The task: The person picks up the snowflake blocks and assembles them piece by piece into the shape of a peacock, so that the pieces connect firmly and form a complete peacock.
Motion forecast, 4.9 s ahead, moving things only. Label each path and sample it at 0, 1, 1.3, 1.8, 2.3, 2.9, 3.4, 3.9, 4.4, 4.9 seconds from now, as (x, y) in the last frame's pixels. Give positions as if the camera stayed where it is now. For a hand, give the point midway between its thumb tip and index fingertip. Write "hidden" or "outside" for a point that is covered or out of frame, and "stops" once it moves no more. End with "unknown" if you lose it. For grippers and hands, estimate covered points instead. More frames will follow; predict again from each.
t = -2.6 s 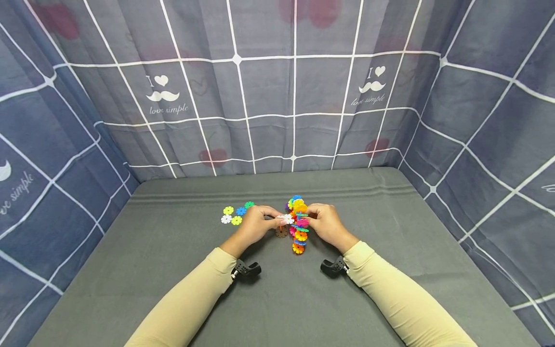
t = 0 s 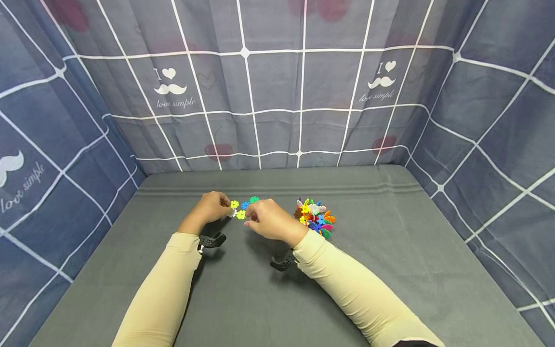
white snowflake block: (232, 212) (241, 199) (247, 194) (270, 202) (273, 207) (279, 193) (288, 191) (293, 185) (292, 186) (295, 190)
yellow snowflake block: (241, 215) (246, 212) (255, 202) (282, 201) (280, 210) (286, 200) stops
yellow snowflake block: (234, 204) (234, 204) (234, 204) (234, 204) (234, 204) (234, 204) (240, 200) (277, 199) (280, 200) (282, 200)
left hand: (226, 210) (240, 201) (245, 197) (266, 206) (271, 210) (240, 194) (239, 202) (273, 201) (275, 203) (278, 203)
right hand: (241, 222) (241, 210) (254, 202) (281, 200) (278, 209) (284, 201) (286, 203) (289, 194) stops

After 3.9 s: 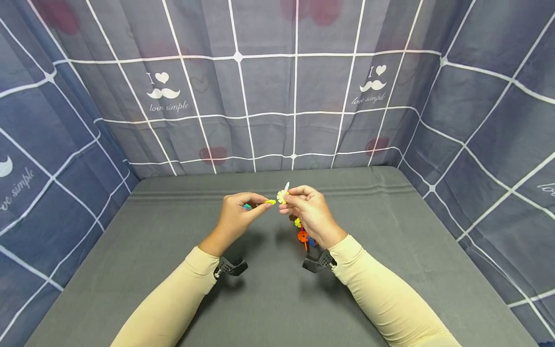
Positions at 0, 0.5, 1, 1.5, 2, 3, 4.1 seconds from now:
white snowflake block: (287, 187) (285, 188) (289, 192) (296, 196) hidden hidden hidden
yellow snowflake block: (271, 201) (273, 202) (276, 202) (277, 194) (276, 197) (281, 189) (278, 193)
blue snowflake block: (242, 209) (242, 209) (242, 209) (242, 209) (243, 209) (277, 203) hidden
left hand: (267, 204) (269, 205) (272, 205) (245, 195) (240, 211) (273, 206) (276, 209)

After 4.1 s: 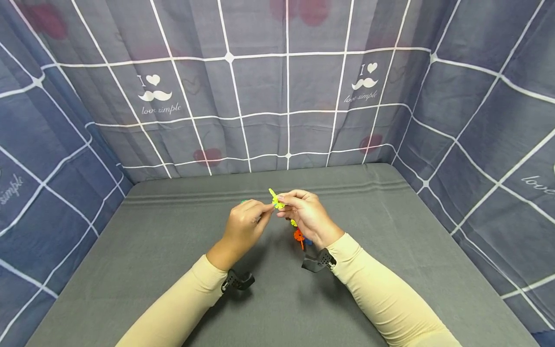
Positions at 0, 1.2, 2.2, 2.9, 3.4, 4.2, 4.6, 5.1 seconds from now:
white snowflake block: hidden (239, 175) (242, 182) (268, 199) (269, 198) (269, 202) (259, 197) (267, 201)
yellow snowflake block: (278, 202) (232, 182) (243, 191) (268, 206) (269, 206) (270, 213) (260, 206) (266, 211)
yellow snowflake block: (272, 193) (226, 180) (245, 188) (270, 204) hidden hidden (263, 205) (268, 209)
blue snowflake block: hidden (237, 192) (243, 199) (268, 216) (269, 215) (271, 222) (260, 216) (266, 220)
green snowflake block: (245, 203) (245, 203) (260, 224) (280, 199) (279, 199) (277, 205) (269, 198) (275, 203)
left hand: (270, 209) (233, 180) (236, 181) (263, 199) (264, 201) (266, 204) (256, 197) (262, 203)
right hand: (277, 198) (247, 221) (252, 227) (279, 200) (277, 203) (276, 206) (311, 200) (301, 207)

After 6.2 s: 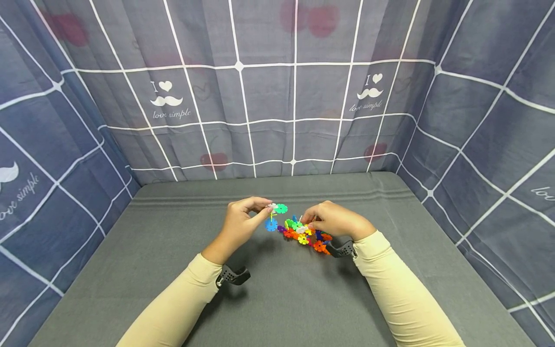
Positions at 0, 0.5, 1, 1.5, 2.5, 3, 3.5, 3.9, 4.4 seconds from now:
multicolored snowflake block peacock assembly: (305, 234) (304, 234) (301, 243) (308, 246) (308, 243) (302, 234) (296, 230) (295, 225) (294, 225)
white snowflake block: (273, 206) (273, 207) (272, 207) (272, 207) (273, 208) (270, 208) (272, 215) (274, 220) (276, 221)
yellow snowflake block: (272, 216) (272, 217) (271, 216) (271, 217) (271, 216) (269, 218) (271, 223) (274, 227) (276, 228)
blue snowflake block: (271, 226) (271, 225) (271, 225) (271, 225) (270, 225) (268, 226) (271, 231) (273, 234) (275, 236)
green snowflake block: (281, 208) (281, 209) (281, 209) (281, 209) (281, 210) (277, 210) (278, 216) (280, 220) (282, 222)
left hand: (268, 208) (268, 208) (268, 208) (268, 208) (268, 209) (267, 209) (268, 216) (271, 221) (274, 225)
right hand: (304, 227) (304, 224) (306, 234) (307, 238) (309, 233) (301, 227) (295, 224) stops

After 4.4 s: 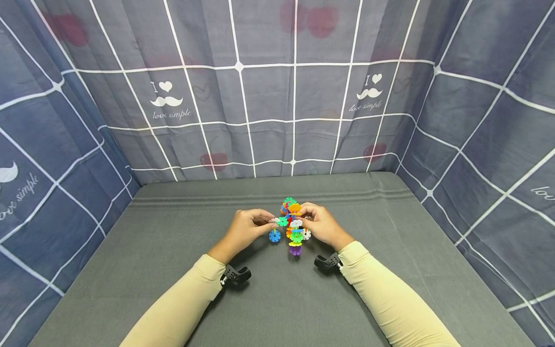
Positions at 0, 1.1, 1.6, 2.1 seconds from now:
multicolored snowflake block peacock assembly: (294, 225) (294, 225) (290, 220) (275, 211)
right hand: (295, 222) (294, 221) (297, 207) (301, 204)

